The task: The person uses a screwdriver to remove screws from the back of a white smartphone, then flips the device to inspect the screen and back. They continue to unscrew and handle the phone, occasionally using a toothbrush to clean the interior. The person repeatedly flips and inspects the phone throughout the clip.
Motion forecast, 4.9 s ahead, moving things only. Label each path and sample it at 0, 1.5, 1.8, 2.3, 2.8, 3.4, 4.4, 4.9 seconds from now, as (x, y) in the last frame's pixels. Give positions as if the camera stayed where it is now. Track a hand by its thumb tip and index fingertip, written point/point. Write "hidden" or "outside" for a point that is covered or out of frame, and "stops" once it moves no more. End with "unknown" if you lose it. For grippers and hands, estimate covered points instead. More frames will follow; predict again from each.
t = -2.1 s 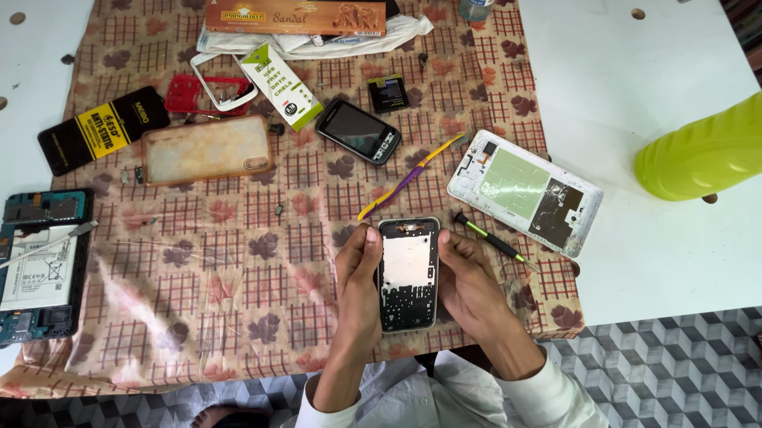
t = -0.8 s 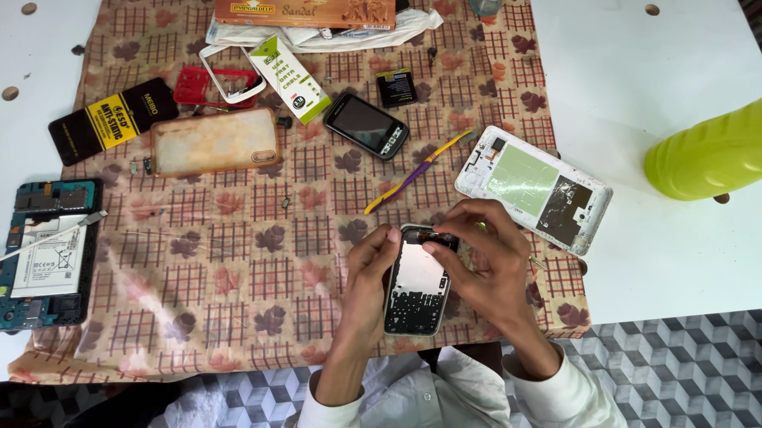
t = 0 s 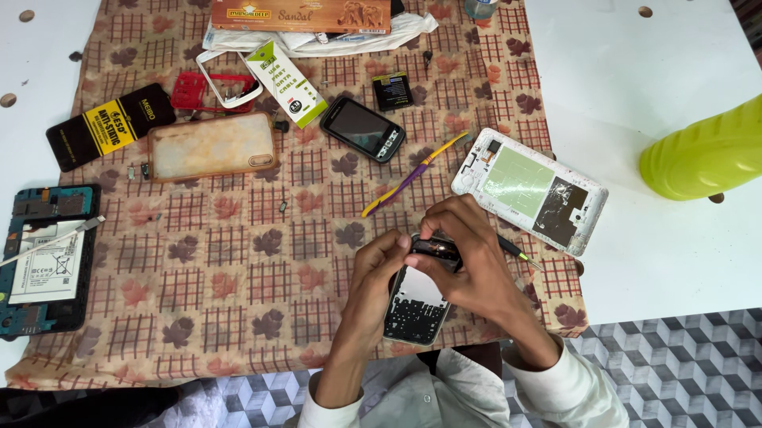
white smartphone body: (421, 292) (418, 262) (421, 262) (430, 251) (426, 241) (422, 246) (424, 245) (411, 240)
left hand: (404, 237)/(408, 260) (369, 233)/(384, 247) (377, 223)/(404, 235) (385, 226)/(389, 236) (381, 228)/(401, 227) (373, 225)/(391, 236) (417, 256)/(410, 241) (409, 252)/(401, 229)
right hand: (406, 262)/(427, 238) (431, 244)/(425, 253) (437, 239)/(427, 241) (452, 229)/(442, 234) (450, 230)/(436, 231) (445, 231)/(434, 239) (434, 256)/(434, 232) (437, 269)/(435, 249)

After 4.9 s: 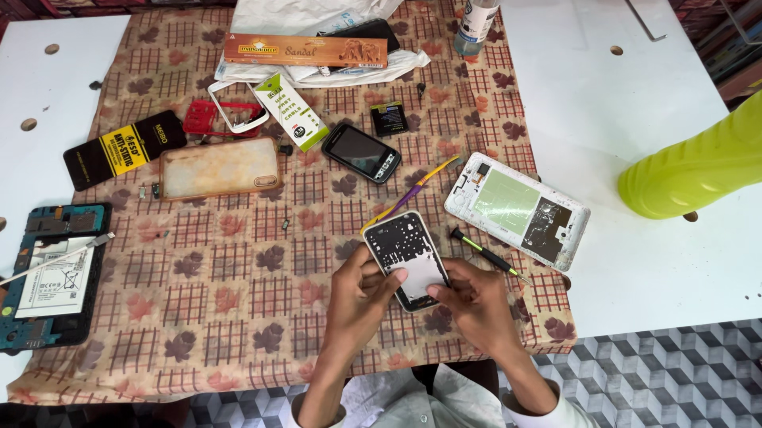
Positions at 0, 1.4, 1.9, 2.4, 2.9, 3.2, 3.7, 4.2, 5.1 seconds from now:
white smartphone body: (407, 260) (414, 294) (418, 290) (417, 290) (417, 290) (420, 289) (418, 282) (422, 271) (425, 268)
yellow and purple toothbrush: (411, 194) (411, 194) (411, 194) (412, 199) (448, 243) (471, 281) (463, 280) (431, 302) (424, 345)
left hand: (405, 271)/(397, 249) (392, 338)/(397, 282) (402, 325)/(400, 275) (398, 324)/(394, 268) (398, 329)/(378, 263) (397, 326)/(377, 264) (399, 324)/(369, 263) (405, 315)/(373, 262) (390, 320)/(374, 260)
right hand: (433, 288)/(430, 269) (450, 324)/(439, 308) (469, 276)/(457, 275) (390, 211)/(402, 202) (458, 254)/(442, 237) (486, 295)/(463, 277) (481, 299)/(454, 282) (462, 316)/(434, 289) (456, 369)/(427, 330)

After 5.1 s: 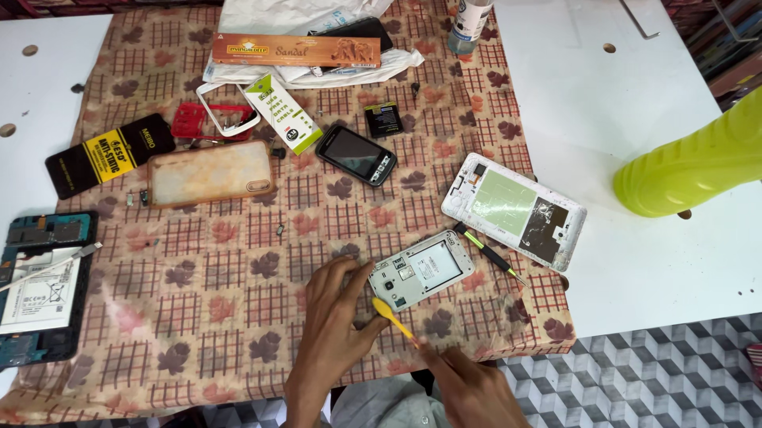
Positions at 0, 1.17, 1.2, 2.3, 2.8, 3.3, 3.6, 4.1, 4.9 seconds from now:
yellow and purple toothbrush: (423, 348) (430, 350) (431, 349) (441, 348) (489, 328) (460, 338) (463, 337) (474, 336) (498, 325)
left hand: (388, 325)/(370, 264) (390, 327)/(373, 264) (390, 327)/(373, 263) (396, 325)/(373, 263) (396, 326)/(375, 265) (391, 323)/(372, 262) (396, 322)/(375, 263) (396, 321)/(373, 262) (420, 316)/(392, 252)
right hand: (455, 372)/(425, 333) (449, 374)/(437, 346) (450, 375)/(437, 345) (460, 366)/(453, 340) (492, 351)/(491, 325) (475, 357)/(466, 332) (481, 356)/(471, 334) (484, 351)/(475, 334) (502, 339)/(505, 318)

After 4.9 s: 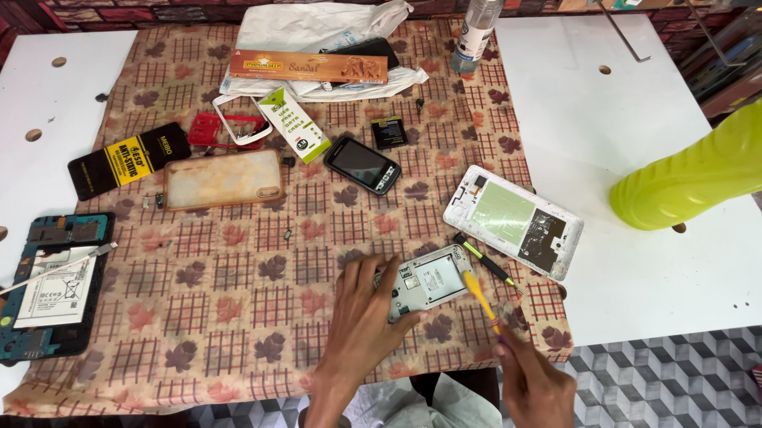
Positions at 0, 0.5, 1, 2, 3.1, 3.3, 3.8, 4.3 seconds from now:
white smartphone body: (424, 281) (408, 276) (355, 276) (394, 301) (419, 310) stops
yellow and purple toothbrush: (499, 332) (543, 316) (555, 285) (540, 216) stops
black and green screwdriver: (489, 263) (489, 263) (489, 263) (489, 263) (453, 212) (453, 214) (454, 216) (471, 214)
left hand: (422, 320)/(395, 257) (392, 293)/(387, 273) (343, 284)/(335, 265) (373, 341)/(383, 261) (396, 339)/(391, 256) (396, 340)/(391, 258) (398, 343)/(392, 258) (410, 288)/(396, 249)
right hand: (503, 347)/(505, 325) (542, 326)/(552, 302) (561, 300)/(566, 285) (539, 229)/(541, 212) (453, 218)/(466, 182) (454, 217)/(469, 186) (460, 217)/(479, 187) (480, 213)/(509, 184)

